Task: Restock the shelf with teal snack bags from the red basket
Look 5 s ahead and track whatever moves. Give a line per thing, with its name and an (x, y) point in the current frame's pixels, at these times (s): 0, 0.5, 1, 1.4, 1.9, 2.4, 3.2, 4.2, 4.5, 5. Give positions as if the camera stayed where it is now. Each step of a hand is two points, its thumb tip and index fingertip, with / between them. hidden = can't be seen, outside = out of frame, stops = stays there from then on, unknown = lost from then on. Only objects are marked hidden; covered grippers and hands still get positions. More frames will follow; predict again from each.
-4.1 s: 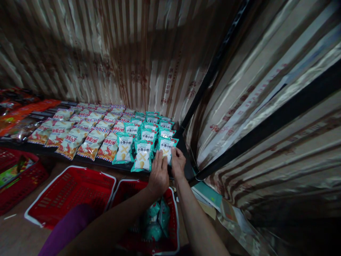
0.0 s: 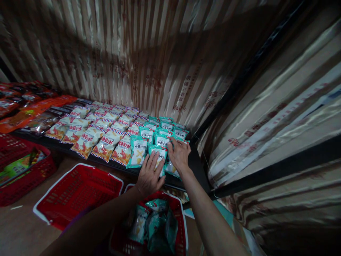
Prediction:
left hand: (164, 175)/(164, 160) (161, 174)/(164, 160) (161, 174)/(164, 160) (160, 174)/(164, 160) (160, 173)/(164, 159) (160, 173)/(163, 159) (160, 173)/(163, 158) (141, 163)/(139, 150) (138, 162)/(141, 151) (136, 160)/(142, 152)
right hand: (169, 143)/(170, 139) (166, 142)/(169, 138) (168, 138)/(171, 139) (169, 138)/(170, 140) (175, 135)/(173, 132) (174, 135)/(171, 132) (177, 134)/(175, 131) (154, 171)/(155, 160) (153, 170)/(156, 160) (154, 171)/(161, 160)

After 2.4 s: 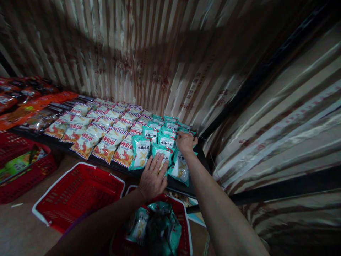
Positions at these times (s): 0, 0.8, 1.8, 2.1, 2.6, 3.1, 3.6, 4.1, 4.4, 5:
teal snack bag: (141, 153) (141, 153) (139, 150) (141, 149) (146, 148) stops
left hand: (165, 177)/(169, 163) (165, 177)/(169, 162) (145, 166)/(143, 153) (141, 164)/(145, 154) (139, 163)/(146, 154) (142, 164)/(146, 156) (143, 164)/(148, 152) (144, 165)/(150, 155) (141, 165)/(149, 158) (140, 168)/(150, 159)
right hand: (180, 136)/(177, 133) (184, 135)/(182, 132) (159, 175)/(159, 164) (157, 175)/(161, 163) (158, 175)/(166, 163) (160, 173)/(165, 161) (158, 176)/(165, 163) (159, 175)/(163, 163) (161, 176)/(165, 164) (163, 174)/(166, 163)

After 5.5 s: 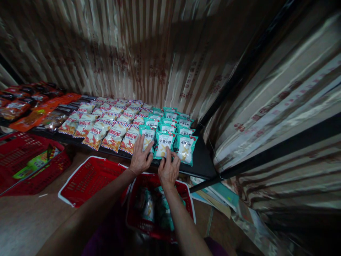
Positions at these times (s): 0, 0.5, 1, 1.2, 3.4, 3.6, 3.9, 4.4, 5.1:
teal snack bag: hidden hidden hidden hidden (162, 200) (163, 201) (165, 213) (169, 244) outside
left hand: (151, 154)/(154, 142) (154, 157)/(155, 145) (155, 162)/(159, 152) (156, 167)/(159, 158) (160, 192)/(161, 190) (159, 189)/(160, 191) (160, 199)/(162, 199) (163, 219)/(163, 218) (166, 223)/(162, 222)
right hand: (164, 158)/(167, 147) (161, 159)/(168, 148) (161, 161)/(167, 149) (161, 163)/(166, 151) (167, 190)/(165, 183) (174, 192)/(172, 189) (179, 197)/(176, 192) (187, 212)/(183, 216) (185, 215)/(183, 221)

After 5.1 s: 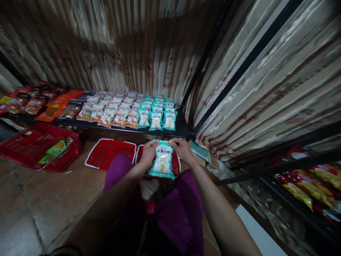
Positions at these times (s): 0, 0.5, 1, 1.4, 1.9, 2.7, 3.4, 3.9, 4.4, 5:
teal snack bag: (163, 159) (161, 151) (161, 146) (170, 141) (169, 142) (174, 152) (173, 149) (170, 151) (165, 150) (168, 154)
left hand: (160, 141)/(159, 146) (153, 134)/(152, 142) (153, 130)/(151, 137) (157, 138)/(159, 142) (164, 150)/(162, 148) (167, 158)/(164, 156) (175, 166)/(173, 151) (166, 165)/(169, 149) (159, 152)/(161, 153) (160, 158)/(160, 155)
right hand: (169, 142)/(169, 146) (178, 143)/(173, 146) (164, 158)/(165, 159) (170, 155)/(172, 154) (174, 155)/(173, 154) unknown

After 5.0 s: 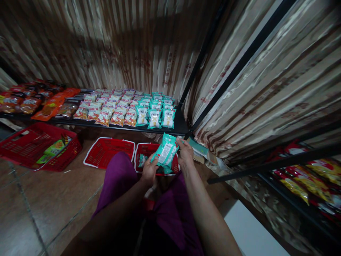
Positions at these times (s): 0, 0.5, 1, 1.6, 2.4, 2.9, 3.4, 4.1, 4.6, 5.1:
teal snack bag: (166, 151) (164, 156) (162, 154) (158, 148) (161, 154) (166, 151) (168, 152) (166, 151) (165, 149) (163, 141)
left hand: (158, 156)/(159, 153) (161, 143)/(162, 145) (157, 140)/(156, 141) (150, 133)/(148, 137) (156, 139)/(155, 141) (159, 146)/(160, 149) (164, 158)/(163, 154) (162, 158)/(161, 152) (162, 157)/(161, 150) (161, 159)/(162, 146)
right hand: (176, 138)/(179, 139) (170, 141)/(172, 141) unknown

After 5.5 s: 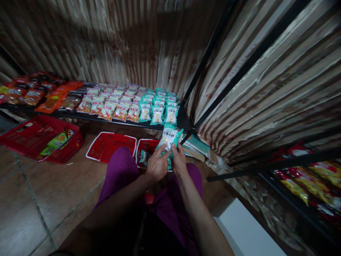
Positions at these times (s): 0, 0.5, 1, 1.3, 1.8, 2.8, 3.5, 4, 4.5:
teal snack bag: (169, 139) (165, 146) (161, 144) (162, 144) (167, 150) (176, 150) (176, 133) (186, 116) (193, 96)
left hand: (167, 160)/(174, 152) (161, 142)/(162, 143) (161, 139)/(158, 141) (161, 140)/(158, 141) (165, 148)/(162, 144) (173, 160)/(169, 154) (175, 141)/(171, 138) (183, 124)/(181, 120) (188, 103)/(186, 99)
right hand: (172, 145)/(172, 140) (170, 145)/(168, 146) (165, 152)/(166, 147) (168, 153)/(167, 147) (178, 138)/(178, 141) (188, 136)/(185, 141) (183, 135)/(182, 133) (189, 123)/(191, 121) (195, 102)/(197, 100)

